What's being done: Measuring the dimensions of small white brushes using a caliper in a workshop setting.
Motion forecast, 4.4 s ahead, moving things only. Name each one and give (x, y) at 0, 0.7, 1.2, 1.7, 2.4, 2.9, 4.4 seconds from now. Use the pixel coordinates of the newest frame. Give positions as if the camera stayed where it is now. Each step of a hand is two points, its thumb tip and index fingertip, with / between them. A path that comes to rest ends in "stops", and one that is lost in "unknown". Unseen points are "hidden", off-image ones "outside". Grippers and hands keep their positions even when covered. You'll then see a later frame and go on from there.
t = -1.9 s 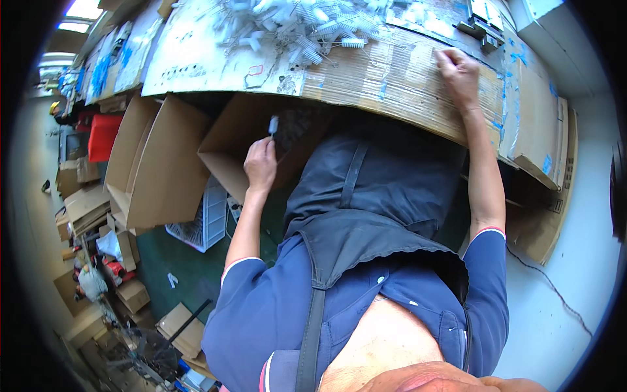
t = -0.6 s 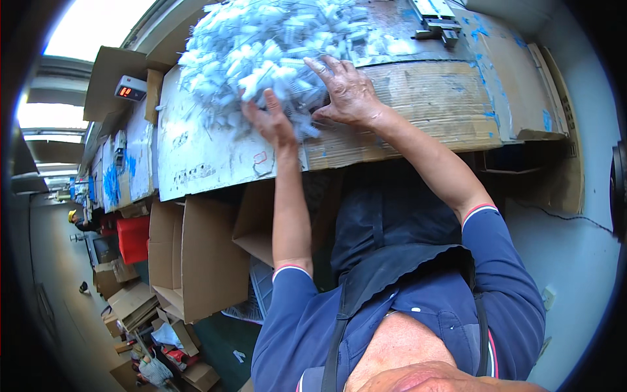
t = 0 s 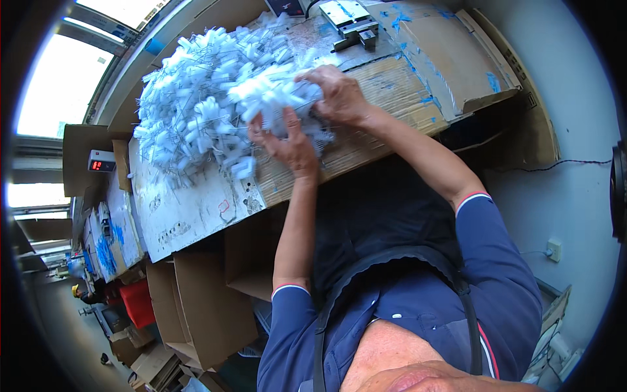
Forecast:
large clump of white brushes: (277, 96) (423, 37) (431, 32) (436, 36) (445, 31) (433, 40) (433, 40)
handful of white brushes: hidden (319, 51) (319, 51) (324, 53) (399, 69) stops
left hand: (288, 109)/(258, 108) (441, 66)/(411, 44) (443, 62)/(433, 39) (347, 59)/(329, 48) (403, 84)/(395, 76) (338, 135)/(323, 119) (314, 89)/(323, 75)
right hand: (315, 93)/(297, 78) (443, 58)/(441, 34) (452, 48)/(459, 31) (407, 71)/(405, 61) (413, 44)/(411, 36) (395, 24)/(389, 24) (406, 101)/(407, 100)

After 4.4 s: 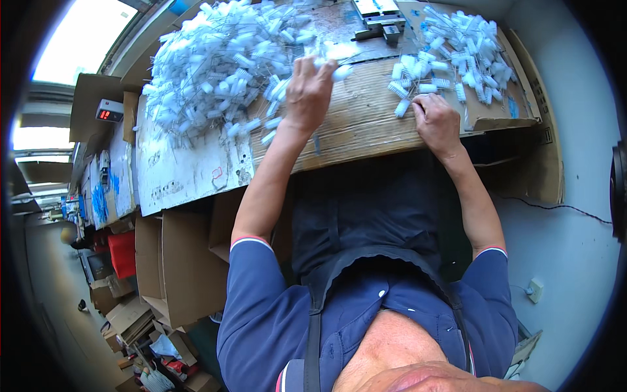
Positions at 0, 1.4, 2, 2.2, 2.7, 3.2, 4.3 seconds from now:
small white wire brush: (341, 73) (410, 38) hidden hidden hidden hidden hidden
small white wire brush: (403, 107) (441, 91) (415, 74) (386, 79) (361, 63) (363, 58) (420, 72)
left hand: (324, 74)/(336, 61) (426, 58)/(420, 47) (291, 110)/(290, 105) (266, 99)/(267, 95) (229, 140)/(226, 135) (366, 58)/(368, 63) (409, 68)/(406, 57)
right hand: (417, 103)/(418, 103) (444, 106)/(444, 113) (420, 83)/(422, 88) (396, 92)/(399, 96) (371, 72)/(375, 77) (370, 75)/(376, 78) (422, 90)/(426, 93)

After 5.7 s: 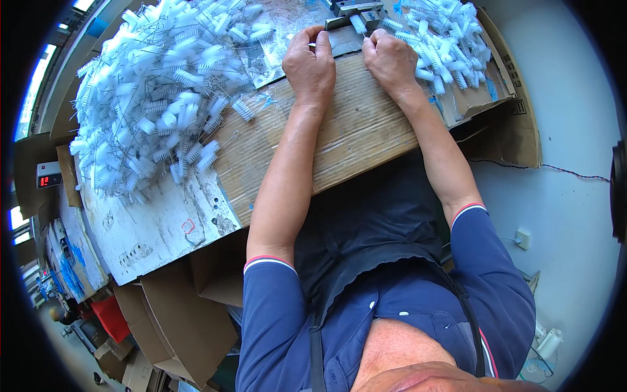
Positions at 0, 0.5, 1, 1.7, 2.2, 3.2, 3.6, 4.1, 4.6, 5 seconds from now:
small white wire brush: (359, 24) (358, 24) (360, 23) (351, 16) (347, 11) (352, 29) (319, 18) (320, 18) (301, 11) (299, 13)
small white wire brush: hidden hidden hidden hidden hidden hidden (388, 48) (387, 41) (361, 24) (358, 22)
left hand: (325, 31)/(320, 27) (318, 31)/(312, 26) (322, 32)/(309, 23) (326, 30)/(315, 23) (317, 30)/(316, 31) (342, 49)/(351, 55) (322, 36)/(331, 37) (322, 33)/(331, 33) (307, 27)/(316, 26) (306, 30)/(316, 30)
right hand: (367, 39)/(373, 45) (367, 37)/(371, 44) (366, 35)/(371, 41) (385, 29)/(389, 35) (383, 32)/(387, 28) (349, 35)/(352, 41) (408, 34)/(412, 34) (381, 60)/(395, 61) (368, 42)/(373, 45) (364, 39)/(369, 44)

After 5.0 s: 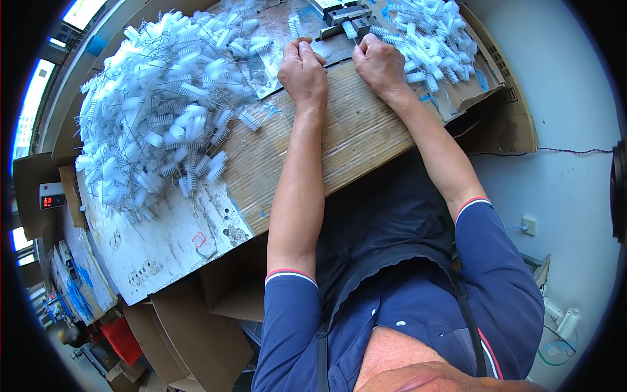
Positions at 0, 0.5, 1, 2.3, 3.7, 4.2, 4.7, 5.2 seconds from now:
small white wire brush: (295, 25) (291, 25) (288, 26) (307, 34) (267, 162) hidden hidden hidden
small white wire brush: (350, 30) (349, 32) (346, 28) (327, 30) (275, 148) hidden hidden hidden
small white wire brush: hidden hidden hidden hidden (342, 58) (342, 45) (348, 29) (348, 31)
left hand: (302, 41)/(311, 41) (300, 42)/(308, 41) (298, 43)/(300, 41) (306, 51)/(301, 51) (284, 179)/(300, 184) (254, 263)/(244, 260) (339, 197)/(349, 191) (317, 103)/(325, 91)
right hand: (357, 46)/(362, 51) (357, 48)/(362, 52) (348, 40)/(360, 50) (379, 36)/(382, 34) (345, 69)/(352, 72) (347, 55)/(349, 61) (352, 38)/(353, 44) (355, 39)/(357, 45)

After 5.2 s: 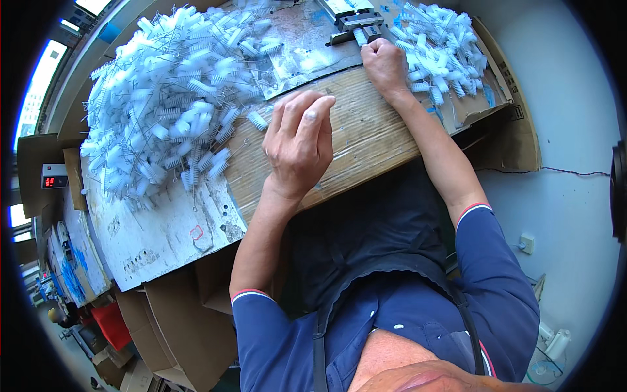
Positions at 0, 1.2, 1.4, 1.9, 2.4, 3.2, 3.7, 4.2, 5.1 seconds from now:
small white wire brush: (360, 37) (367, 33) (363, 31) (351, 25) (339, 20) (321, 10) (317, 8) (311, 21) (353, 25)
small white wire brush: hidden hidden hidden hidden hidden (401, 35) (365, 44) (362, 36) (359, 34)
left hand: (322, 108)/(330, 97) (330, 48)/(317, 35) (331, 43)/(322, 41) (325, 42)/(320, 42) (317, 39)/(312, 41) (304, 36)/(302, 42) (301, 34)/(301, 40) (304, 33)/(301, 36) (327, 40)/(321, 40)
right hand: (366, 46)/(367, 52) (372, 37)/(371, 49) (393, 40)/(389, 51) (413, 51)/(417, 48) (410, 56)/(409, 54) (405, 27)/(407, 25) (369, 57)/(369, 54) (366, 43)/(370, 43) (380, 36)/(390, 42)

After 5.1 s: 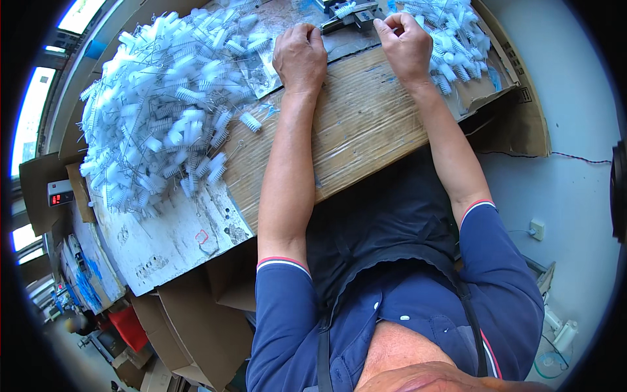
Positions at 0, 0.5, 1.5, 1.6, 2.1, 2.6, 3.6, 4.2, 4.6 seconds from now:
small white wire brush: (345, 11) (349, 10) (304, 21) (290, 45) (259, 251) hidden hidden hidden hidden
small white wire brush: (353, 19) (351, 17) (312, 22) (300, 45) (262, 249) hidden hidden hidden hidden
small white wire brush: hidden hidden (353, 59) (348, 61) (337, 45) (373, 15) (362, 33) (357, 24) (355, 23)
left hand: (318, 28)/(312, 29) (321, 30)/(316, 30) (301, 67)/(310, 71) (289, 90)/(297, 96) (266, 266)/(272, 266) (296, 232)/(290, 232) (307, 184)/(310, 183) (315, 66)/(313, 60) (315, 66)/(313, 59)
right hand: (375, 21)/(386, 26) (386, 40)/(391, 39) (370, 52)/(369, 53) (363, 55)/(363, 57) (353, 49)/(355, 46) (379, 25)/(380, 20) (369, 44)/(375, 49) (362, 33)/(369, 39) (362, 33)/(369, 40)

